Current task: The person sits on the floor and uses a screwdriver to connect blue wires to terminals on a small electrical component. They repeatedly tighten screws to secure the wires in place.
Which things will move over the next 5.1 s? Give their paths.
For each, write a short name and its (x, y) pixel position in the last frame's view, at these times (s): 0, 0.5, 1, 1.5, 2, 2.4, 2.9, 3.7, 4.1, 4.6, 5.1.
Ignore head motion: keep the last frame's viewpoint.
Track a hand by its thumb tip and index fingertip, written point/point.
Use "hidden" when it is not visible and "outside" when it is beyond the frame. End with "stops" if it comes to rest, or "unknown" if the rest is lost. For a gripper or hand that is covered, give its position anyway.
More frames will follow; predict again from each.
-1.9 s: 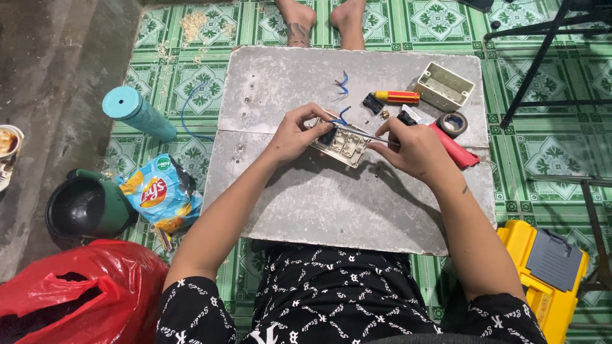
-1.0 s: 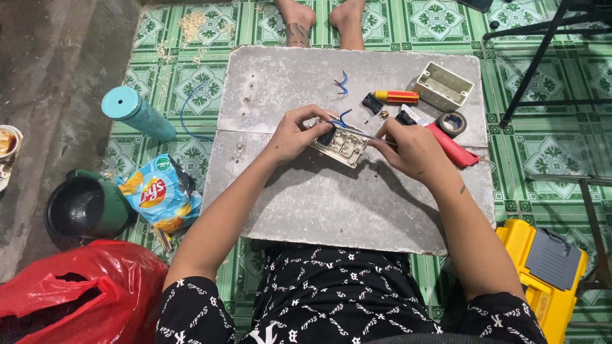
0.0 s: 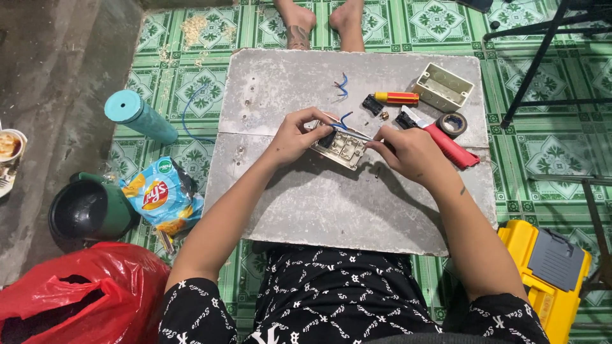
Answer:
left hand: (329, 130)/(330, 125) (330, 129)/(330, 124) (329, 132)/(329, 125) (331, 133)/(331, 126) (333, 132)/(334, 126) (333, 131)/(334, 124) (333, 130)/(334, 123) (336, 133)/(336, 125) (336, 133)/(336, 126) (337, 135)/(338, 127) (339, 137)/(339, 132)

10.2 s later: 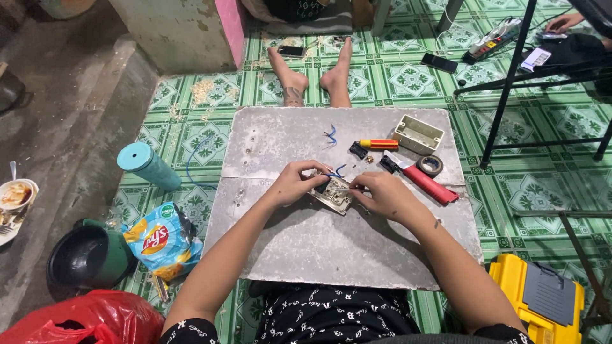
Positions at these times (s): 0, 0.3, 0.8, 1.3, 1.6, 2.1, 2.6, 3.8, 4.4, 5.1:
thin metal screwdriver: (354, 186) (349, 187) (350, 182) (350, 181) (350, 182) (349, 182) (348, 179) (349, 182) (362, 175) (362, 181)
right hand: (355, 194)/(355, 190) (356, 191)/(356, 187) (353, 188)/(352, 182) (353, 186)/(352, 180) (352, 187)/(352, 181) (353, 188)/(350, 182) (352, 187)/(349, 182) (352, 188)/(349, 185) (362, 180)/(362, 174) (371, 186)/(367, 180)

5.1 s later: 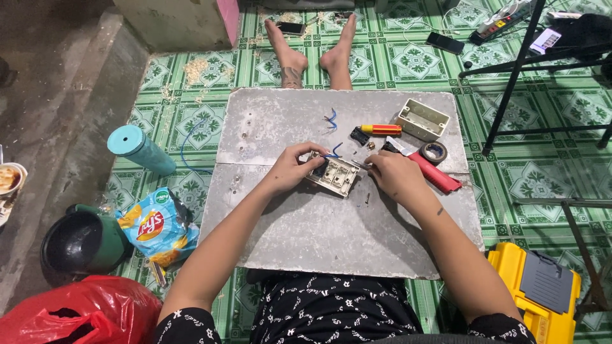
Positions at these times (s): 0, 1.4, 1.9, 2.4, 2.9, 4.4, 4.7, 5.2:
white switch plate with blue wire: (333, 175) (338, 188) (331, 163) (320, 152) (322, 159) (333, 179) stops
thin metal screwdriver: (364, 166) (354, 172) (365, 170) (362, 173) (375, 148) (350, 165) stops
left hand: (320, 159)/(324, 154) (329, 170)/(332, 165) (318, 151)/(319, 144) (301, 138)/(303, 134) (307, 141)/(309, 137) (322, 159)/(325, 155) (322, 161)/(325, 157) (326, 161)/(327, 157)
right hand: (373, 171)/(369, 165) (352, 172)/(352, 172) (369, 176)/(369, 169) (369, 178)/(371, 174) (374, 150)/(378, 143) (358, 171)/(350, 165) stops

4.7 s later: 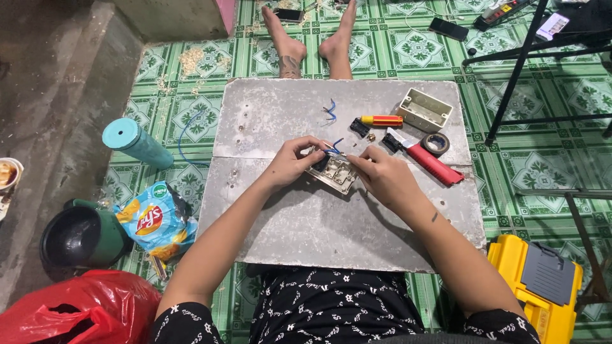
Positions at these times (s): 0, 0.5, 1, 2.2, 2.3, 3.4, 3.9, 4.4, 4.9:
thin metal screwdriver: (348, 157) (347, 156) (348, 159) (352, 164) stops
left hand: (321, 153)/(324, 149) (324, 154)/(326, 150) (327, 156)/(330, 152) (330, 161)/(332, 156) stops

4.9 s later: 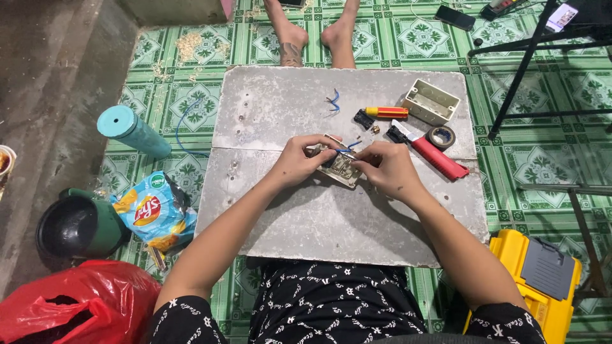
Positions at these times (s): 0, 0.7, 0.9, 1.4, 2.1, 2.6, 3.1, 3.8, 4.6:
white switch plate with blue wire: (339, 164) (338, 165) (339, 164) (339, 165) (338, 166) (339, 167) (335, 166) (330, 155) (329, 158)
thin metal screwdriver: (357, 160) (357, 161) (357, 160) (357, 161) (357, 162) (356, 162) (358, 157) (363, 145) (352, 148)
left hand: (335, 152)/(338, 149) (335, 155)/(340, 151) (335, 156)/(340, 152) (336, 155)/(340, 151) (336, 156)/(341, 153) (336, 156)/(341, 152) (329, 152)/(333, 148) (316, 135)/(318, 131) (319, 137)/(320, 130)
right hand: (357, 165)/(356, 161) (358, 167)/(355, 161) (357, 168)/(355, 160) (358, 169)/(355, 162) (361, 166)/(357, 164) (361, 166)/(356, 165) (361, 164)/(356, 160) (373, 154)/(358, 141) (364, 159)/(352, 151)

